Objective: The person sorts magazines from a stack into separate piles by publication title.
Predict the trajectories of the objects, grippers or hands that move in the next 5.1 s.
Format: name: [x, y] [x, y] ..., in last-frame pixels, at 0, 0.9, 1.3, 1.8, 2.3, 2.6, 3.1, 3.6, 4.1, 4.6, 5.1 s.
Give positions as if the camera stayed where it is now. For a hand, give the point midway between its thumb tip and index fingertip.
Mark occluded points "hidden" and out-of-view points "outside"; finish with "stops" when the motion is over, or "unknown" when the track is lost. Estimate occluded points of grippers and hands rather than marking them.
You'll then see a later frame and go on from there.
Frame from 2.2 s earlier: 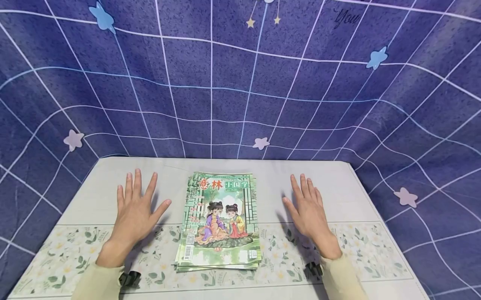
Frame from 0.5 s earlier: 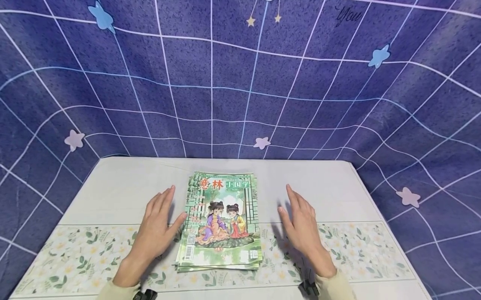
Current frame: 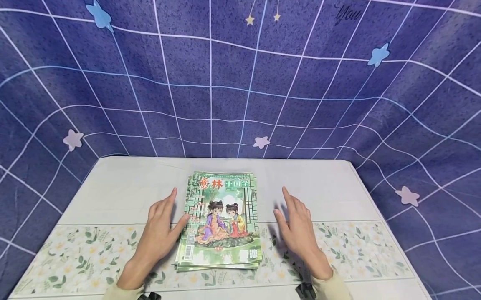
left hand: [176, 202] [183, 203] [184, 204] [185, 205] [185, 206] [186, 208] [184, 210] [186, 210] [189, 216] [194, 221] [193, 221]
right hand: [275, 199] [262, 206] [257, 211] [252, 216] [250, 218] stops

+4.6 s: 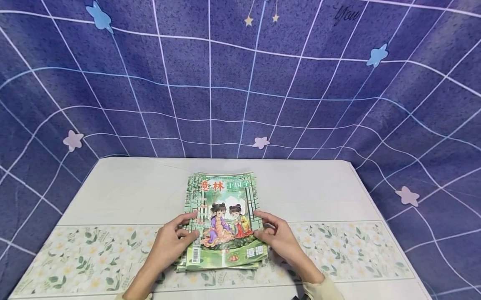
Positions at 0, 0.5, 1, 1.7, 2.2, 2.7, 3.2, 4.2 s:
green illustrated magazine: [225, 220] [226, 220] [226, 219] [230, 216] [235, 216] [242, 214] [249, 216] [262, 214]
left hand: [194, 221] [193, 222] [193, 221] [197, 219] [202, 219] [208, 218] [216, 221] [229, 220]
right hand: [249, 222] [250, 222] [252, 221] [257, 218] [262, 219] [268, 218] [275, 221] [288, 219]

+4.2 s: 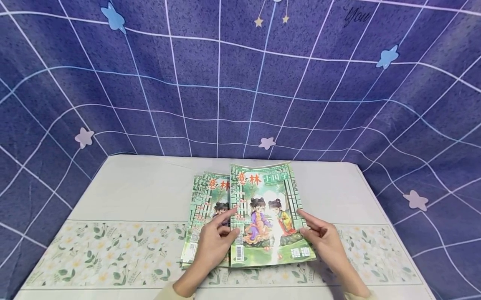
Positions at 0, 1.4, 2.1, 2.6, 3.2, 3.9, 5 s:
green illustrated magazine: [267, 214] [287, 217] [294, 216] [300, 215] [304, 213] [310, 211] [311, 211]
left hand: [234, 219] [256, 222] [262, 220] [267, 219] [273, 217] [279, 213] [282, 212]
right hand: [293, 220] [315, 224] [322, 222] [327, 222] [331, 219] [337, 215] [338, 216]

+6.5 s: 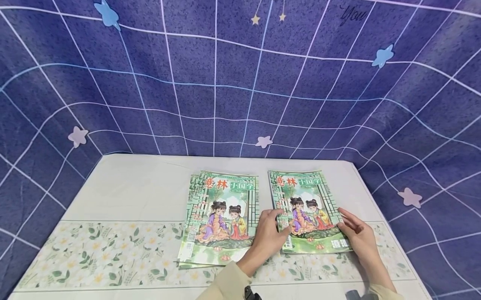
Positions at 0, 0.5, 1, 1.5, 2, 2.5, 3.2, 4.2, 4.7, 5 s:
left hand: [282, 218] [285, 222] [284, 220] [283, 221] [283, 221] [283, 222] [274, 216] [254, 214] [227, 212] [213, 206]
right hand: [333, 215] [334, 216] [335, 218] [335, 218] [335, 217] [337, 215] [330, 212] [309, 210] [304, 212] [298, 212]

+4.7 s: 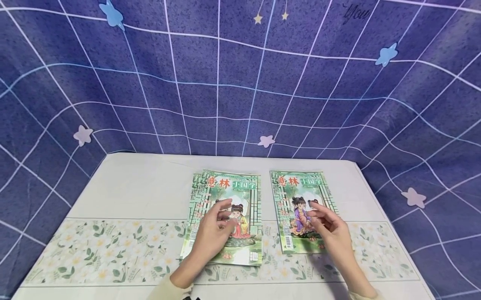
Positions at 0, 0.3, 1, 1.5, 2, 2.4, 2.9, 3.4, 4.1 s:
left hand: [229, 210] [216, 205] [199, 201] [191, 200] stops
right hand: [306, 211] [300, 211] [289, 212] [284, 208] [278, 209] [272, 209] [265, 208] [259, 207] [257, 207]

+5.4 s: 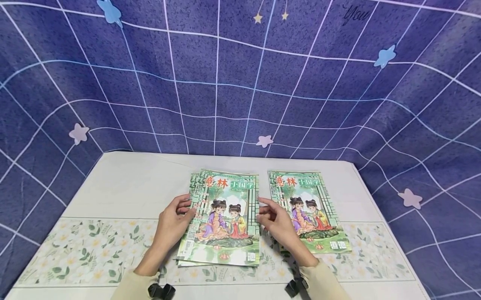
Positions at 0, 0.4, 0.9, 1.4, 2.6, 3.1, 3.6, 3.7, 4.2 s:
green illustrated magazine: [224, 216] [225, 215] [226, 216] [226, 217] [229, 215] [234, 213] [236, 212] stops
left hand: [187, 201] [188, 201] [190, 203] [193, 206] [194, 206] [198, 204] [201, 205] stops
right hand: [252, 208] [252, 208] [252, 209] [249, 213] [254, 211] [258, 209] [261, 208] [262, 207] [266, 207]

